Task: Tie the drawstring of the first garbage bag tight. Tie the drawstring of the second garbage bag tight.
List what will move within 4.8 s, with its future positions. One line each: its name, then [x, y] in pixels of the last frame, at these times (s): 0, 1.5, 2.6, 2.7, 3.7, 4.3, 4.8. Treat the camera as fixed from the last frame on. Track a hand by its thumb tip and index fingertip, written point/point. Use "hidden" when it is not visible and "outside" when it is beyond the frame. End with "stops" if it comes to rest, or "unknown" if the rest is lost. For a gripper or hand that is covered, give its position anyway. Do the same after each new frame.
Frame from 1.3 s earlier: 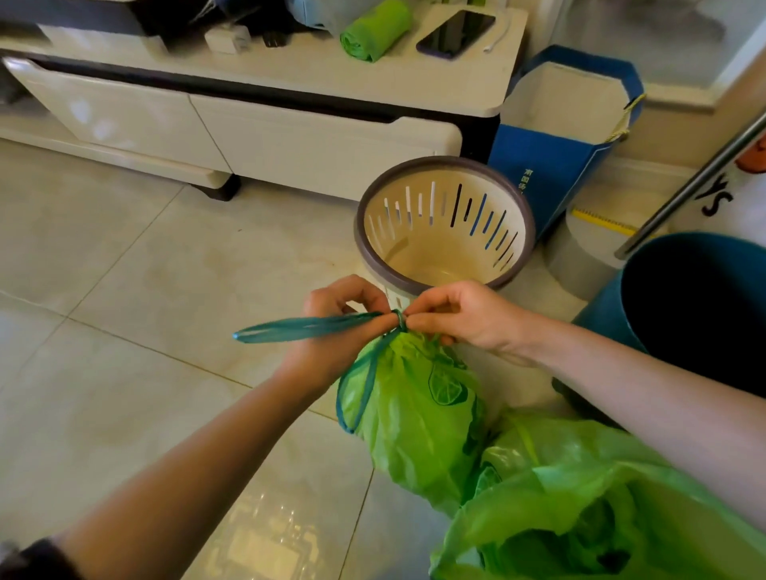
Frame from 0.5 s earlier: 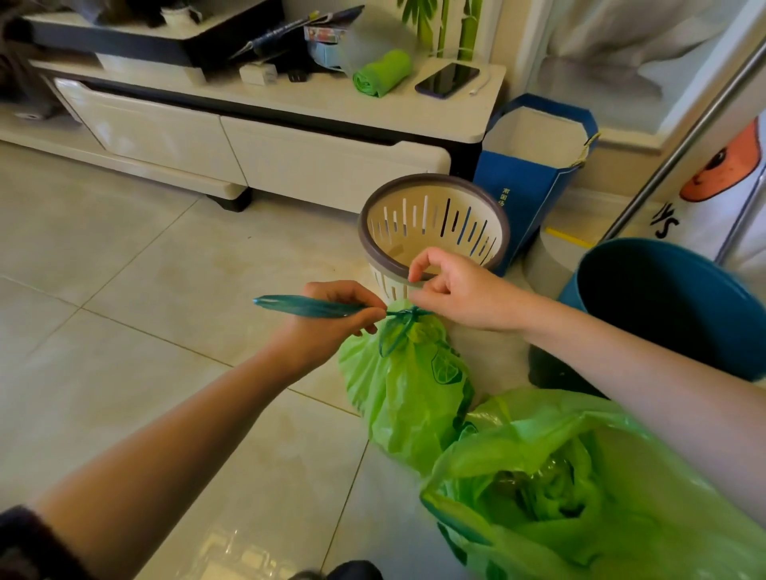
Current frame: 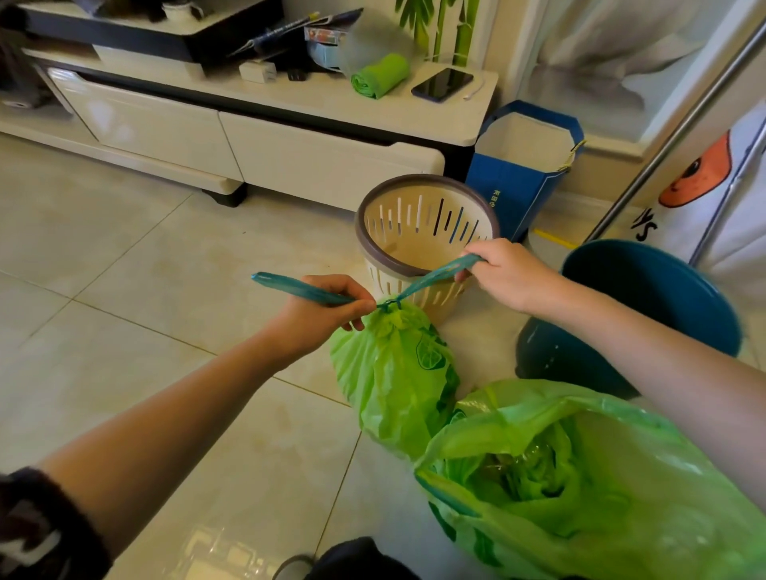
green drawstring garbage bag: [395, 377] [404, 390] stops
green drawstring garbage bag: [574, 484] [532, 472] [546, 512] [541, 519] [532, 488] [545, 507] [535, 500]
left hand: [371, 304]/[369, 307] [445, 464]/[406, 420] [661, 367]/[645, 352] [668, 381]/[644, 364] [688, 435]/[684, 363] [693, 414]/[670, 408] [647, 411]/[644, 413]
right hand: [469, 259]/[458, 281] [700, 433]/[706, 413] [620, 417]/[628, 405] [607, 423]/[620, 415] [667, 340]/[665, 337] outside outside

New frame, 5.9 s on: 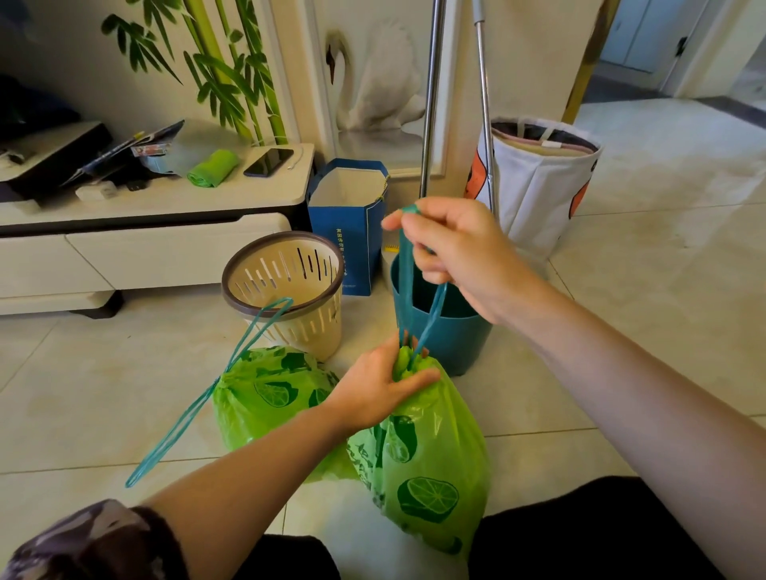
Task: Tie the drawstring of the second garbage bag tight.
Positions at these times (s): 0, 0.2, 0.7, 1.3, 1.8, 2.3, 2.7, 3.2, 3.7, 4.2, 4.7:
green drawstring garbage bag: [425, 454] [438, 444] [436, 428] [442, 428] [438, 430] [432, 427] [427, 434] [429, 437] [427, 432] [423, 438] [421, 439]
left hand: [440, 370]/[427, 354] [440, 354]/[419, 326] [427, 330]/[424, 343] [415, 342]/[414, 330] [421, 338]/[414, 350] [402, 325]/[410, 339] [401, 337]/[405, 357] [416, 341]/[411, 366] [395, 330]/[401, 343] [394, 351]/[396, 347] [395, 354]/[394, 353]
right hand: [407, 217]/[387, 229] [382, 200]/[361, 216] [391, 177]/[376, 210] [439, 214]/[422, 232] [424, 258]/[393, 228] [409, 317]/[407, 295] [397, 315]/[401, 322] [404, 319]/[411, 325] [413, 312]/[411, 325] [396, 354]/[385, 346] [395, 355]/[383, 349]

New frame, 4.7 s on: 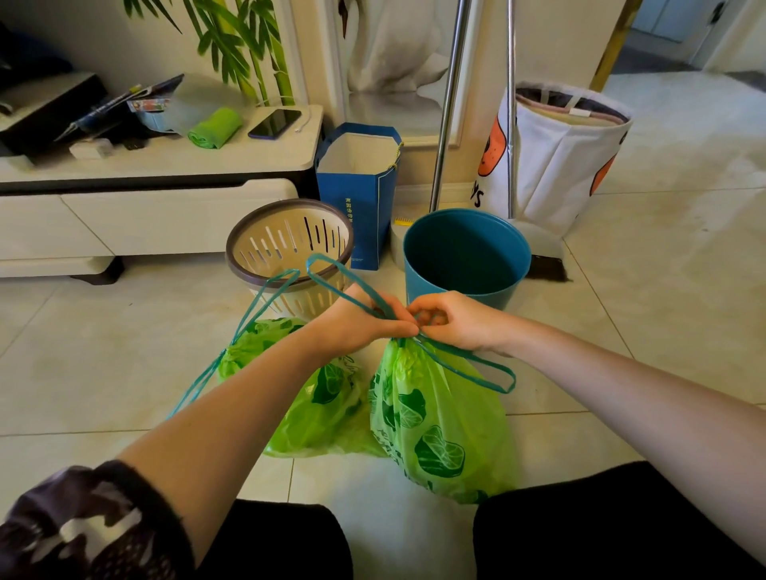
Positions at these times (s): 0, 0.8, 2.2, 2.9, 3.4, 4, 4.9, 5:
green drawstring garbage bag: [439, 419] [433, 422] [433, 419] [432, 421] [429, 421] [432, 426] [414, 438] [414, 439]
left hand: [414, 330]/[412, 329] [401, 319]/[397, 307] [402, 321]/[393, 318] [403, 332]/[390, 326] [395, 331]/[383, 326] [402, 347]/[388, 353] [191, 391]/[185, 383] [192, 395]/[191, 391]
right hand: [413, 331]/[400, 324] [411, 319]/[406, 320] [405, 326]/[396, 320] [457, 271]/[449, 271] [466, 260]/[465, 263] [437, 248]/[435, 245] [381, 275]/[365, 278] [382, 277]/[366, 282]

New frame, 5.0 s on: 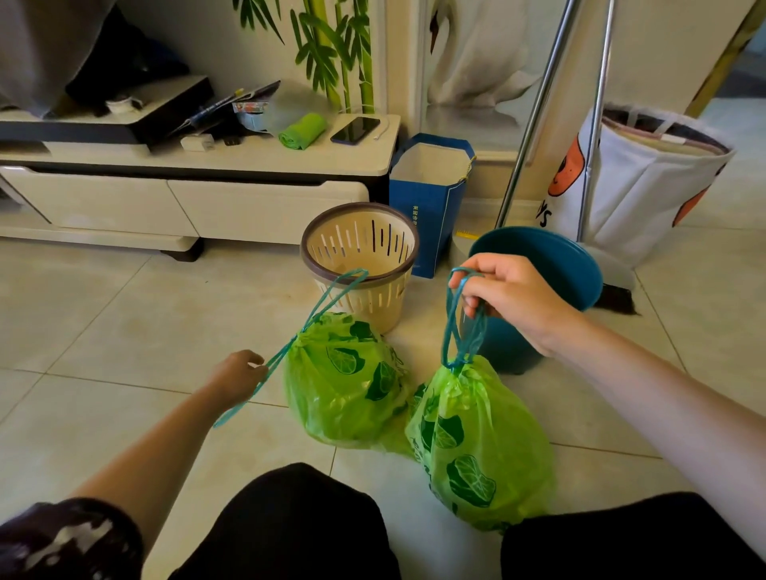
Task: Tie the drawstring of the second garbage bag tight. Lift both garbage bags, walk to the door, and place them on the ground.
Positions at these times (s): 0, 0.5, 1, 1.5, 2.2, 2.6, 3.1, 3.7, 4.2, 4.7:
green drawstring garbage bag: [345, 383] [349, 377] [355, 371] [373, 306] outside hidden hidden hidden hidden hidden
green drawstring garbage bag: [479, 445] [482, 439] [478, 402] [487, 317] outside hidden hidden hidden hidden hidden
left hand: [264, 371]/[262, 367] [323, 291]/[316, 283] [361, 300]/[358, 290] [370, 277]/[362, 282] outside unknown
right hand: [462, 286]/[448, 289] [457, 276]/[441, 278] [447, 242]/[436, 242] [449, 247]/[456, 247] outside unknown

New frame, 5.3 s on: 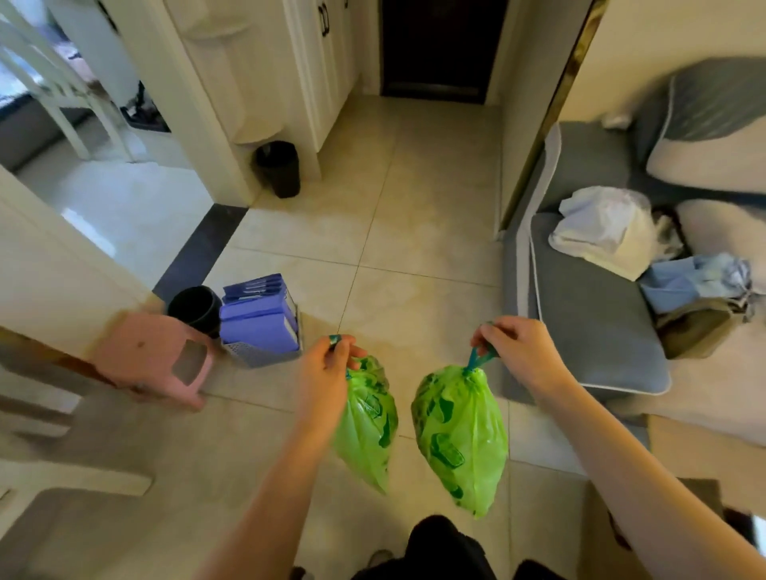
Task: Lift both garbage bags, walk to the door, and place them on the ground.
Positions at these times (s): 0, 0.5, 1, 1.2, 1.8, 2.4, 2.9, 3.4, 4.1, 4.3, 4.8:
green drawstring garbage bag: [367, 419] [413, 199] [412, 104] [415, 73] [424, 15] outside outside outside outside [391, 4] [386, 14]
green drawstring garbage bag: [460, 437] [462, 217] [454, 112] [453, 83] [453, 21] outside outside outside outside [406, 3] [400, 20]
left hand: [342, 341]/[356, 344] [389, 148]/[395, 148] [403, 70]/[409, 70] [404, 44]/[414, 42] outside outside outside outside outside outside/[381, 3] [379, 9]/[377, 12]
right hand: [483, 329]/[473, 343] [475, 155]/[470, 162] [472, 65]/[470, 70] [472, 42]/[468, 48] outside outside outside outside outside outside/[406, 0] [397, 6]/[397, 11]

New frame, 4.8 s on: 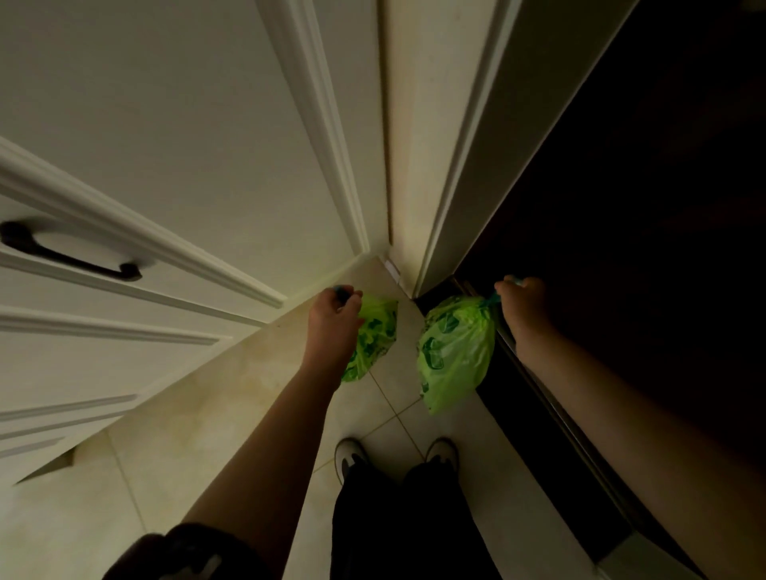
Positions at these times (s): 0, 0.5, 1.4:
green drawstring garbage bag: [371, 335] [372, 296] [378, 315]
green drawstring garbage bag: [455, 350] [439, 309] [433, 315]
left hand: [355, 295]/[353, 287] [408, 271]/[411, 263] [361, 290]/[358, 272]
right hand: [502, 283]/[505, 281] [469, 255]/[466, 249] [441, 271]/[444, 286]

